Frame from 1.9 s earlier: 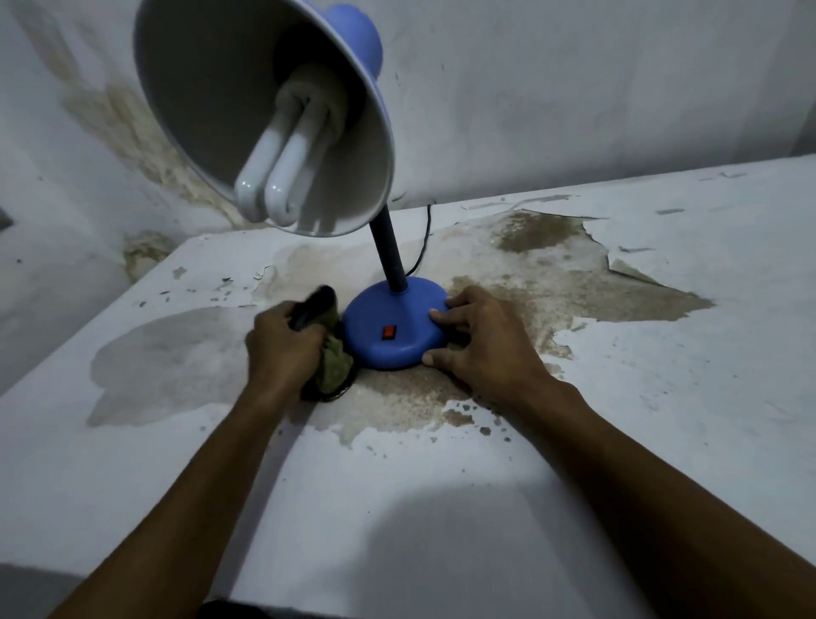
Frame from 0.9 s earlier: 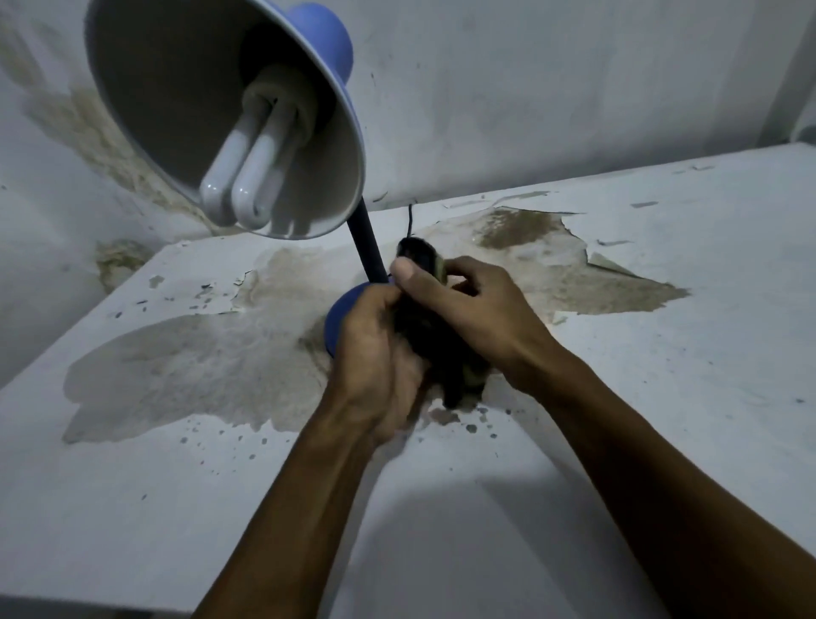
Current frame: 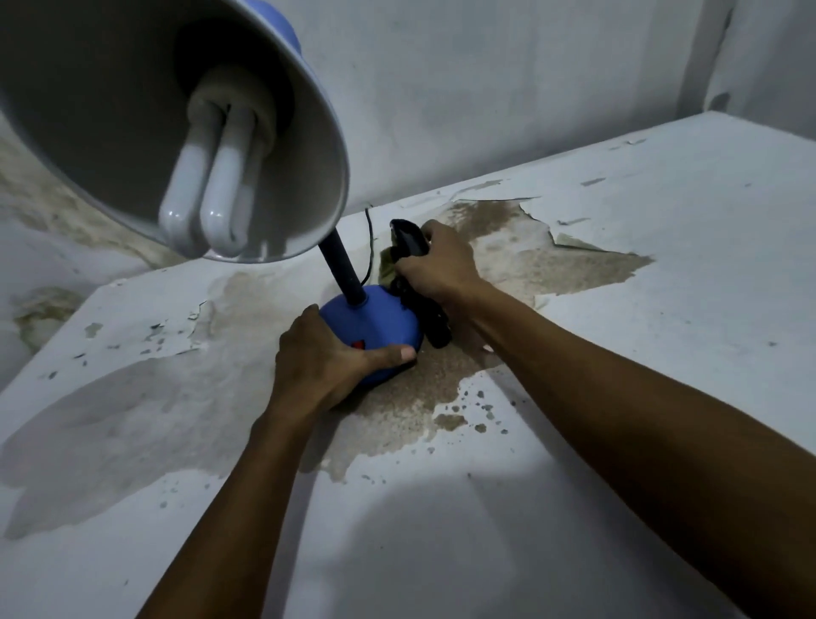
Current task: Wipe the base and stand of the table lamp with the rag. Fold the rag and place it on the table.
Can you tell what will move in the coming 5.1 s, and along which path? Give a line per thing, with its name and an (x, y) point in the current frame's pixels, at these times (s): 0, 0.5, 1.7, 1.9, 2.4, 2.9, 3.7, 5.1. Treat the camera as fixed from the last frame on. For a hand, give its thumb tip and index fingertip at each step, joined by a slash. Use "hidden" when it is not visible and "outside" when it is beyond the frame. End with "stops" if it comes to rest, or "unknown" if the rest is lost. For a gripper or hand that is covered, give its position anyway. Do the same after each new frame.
green rag with black trim: (413, 278) (439, 366) (328, 431) (369, 406) (360, 343) (382, 267) (372, 282) (430, 376)
left hand: (413, 346)/(344, 318) (351, 356)/(337, 340) (341, 269)/(339, 310) (348, 278)/(337, 315) (326, 271)/(350, 312) (371, 366)/(350, 328) (379, 401)/(341, 320) (323, 352)/(307, 335)
right hand: (398, 263)/(411, 251) (418, 342)/(426, 323) (314, 417)/(295, 399) (390, 418)/(353, 390) (384, 343)/(334, 326) (369, 228)/(368, 205) (392, 285)/(370, 278) (412, 347)/(412, 322)

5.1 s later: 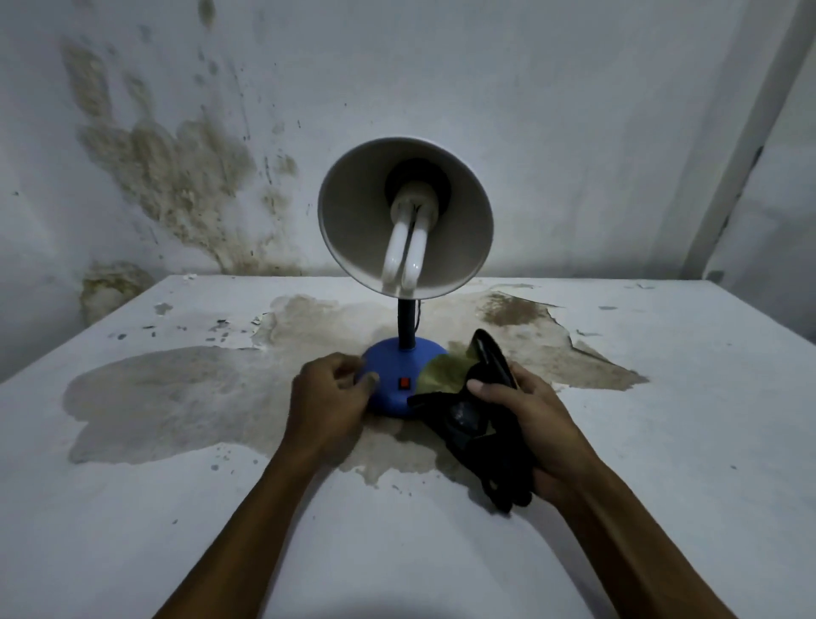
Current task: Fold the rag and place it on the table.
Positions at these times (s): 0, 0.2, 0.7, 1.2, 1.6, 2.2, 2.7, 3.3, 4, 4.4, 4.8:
green rag with black trim: (472, 415) (468, 414) (469, 376) (456, 380) (441, 380) (424, 399) (445, 411) (447, 416) (488, 384) (487, 412) (510, 444)
left hand: (383, 376)/(370, 360) (428, 363)/(452, 381) (384, 330)/(412, 317) (324, 342)/(333, 322) (285, 324)/(304, 314) (317, 337)/(305, 316) (334, 392)/(343, 368) (338, 361)/(331, 339) (343, 319)/(365, 313) (384, 338)/(389, 362) (512, 304)/(536, 352)
right hand: (466, 387)/(465, 370) (469, 383)/(456, 361) (547, 336)/(529, 331) (585, 312)/(575, 305) (564, 330)/(561, 335) (560, 344)/(560, 325) (602, 371)/(578, 326) (576, 404)/(573, 346) (638, 318)/(626, 346) (582, 314)/(570, 343) (514, 336)/(526, 364)

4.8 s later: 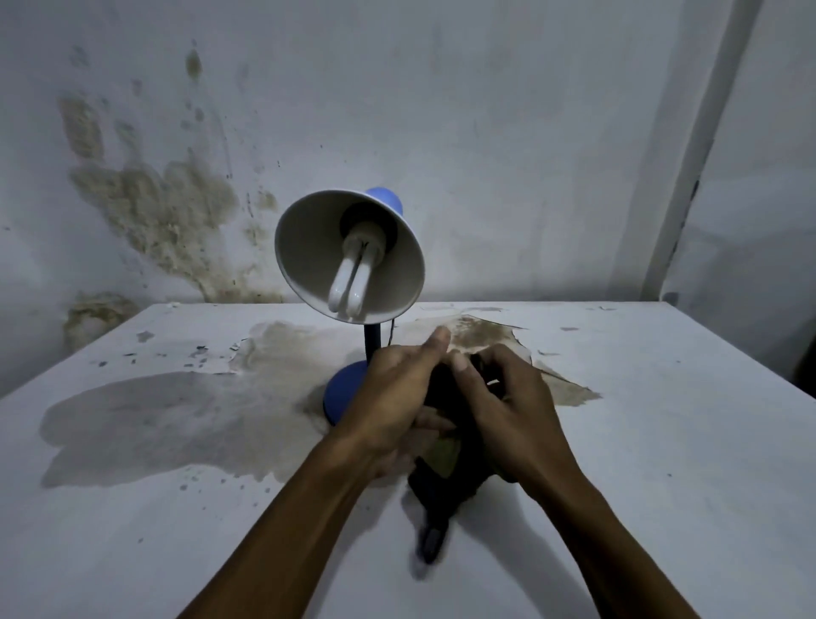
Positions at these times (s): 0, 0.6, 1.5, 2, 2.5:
green rag with black trim: (446, 453) (509, 407) (495, 391) (482, 399) (485, 398)
left hand: (448, 327)/(470, 369) (470, 372)/(472, 380) (486, 388)/(475, 351) (485, 407)/(465, 381) (484, 416)/(466, 379)
right hand: (449, 355)/(463, 380) (539, 352)/(519, 329) (511, 380)/(499, 366) (490, 396)/(497, 378) (485, 419)/(490, 377)

